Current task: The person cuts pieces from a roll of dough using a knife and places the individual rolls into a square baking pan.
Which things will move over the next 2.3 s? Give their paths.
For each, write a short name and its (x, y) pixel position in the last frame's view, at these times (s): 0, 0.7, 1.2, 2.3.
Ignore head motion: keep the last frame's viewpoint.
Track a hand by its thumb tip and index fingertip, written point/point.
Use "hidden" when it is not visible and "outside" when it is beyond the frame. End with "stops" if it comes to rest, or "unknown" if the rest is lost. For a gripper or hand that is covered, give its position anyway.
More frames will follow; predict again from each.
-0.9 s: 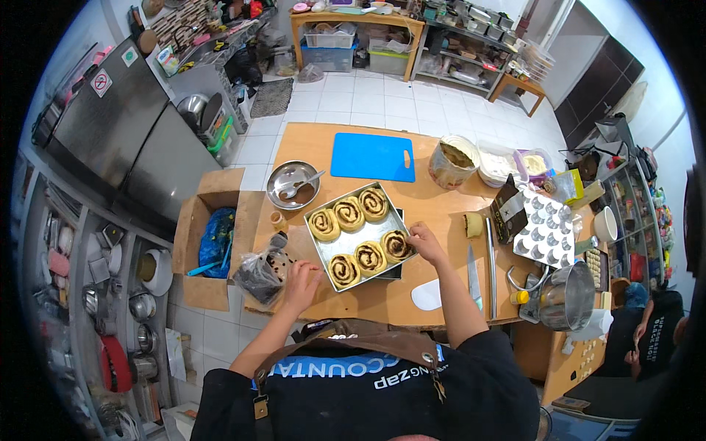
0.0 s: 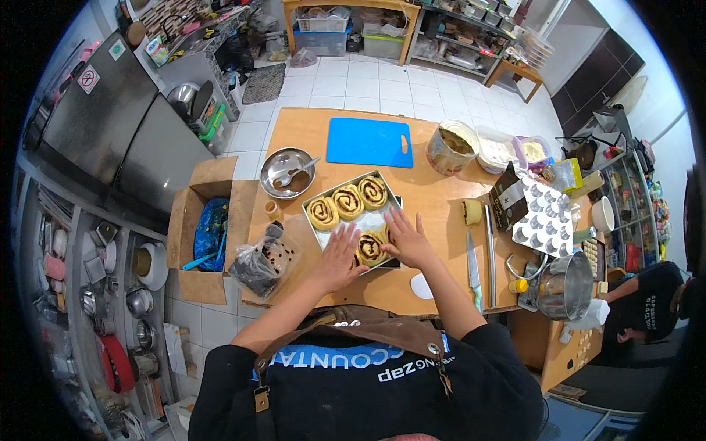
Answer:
square baking pan of dough rolls: (355, 226) (357, 219) (358, 226) (370, 188)
left hand: (367, 265)/(358, 230) (394, 264)/(397, 236) (309, 242)/(308, 237) (337, 206)/(336, 208)
right hand: (383, 250)/(389, 218) (413, 239)/(421, 231) (411, 255)/(411, 249) (413, 227)/(408, 205)

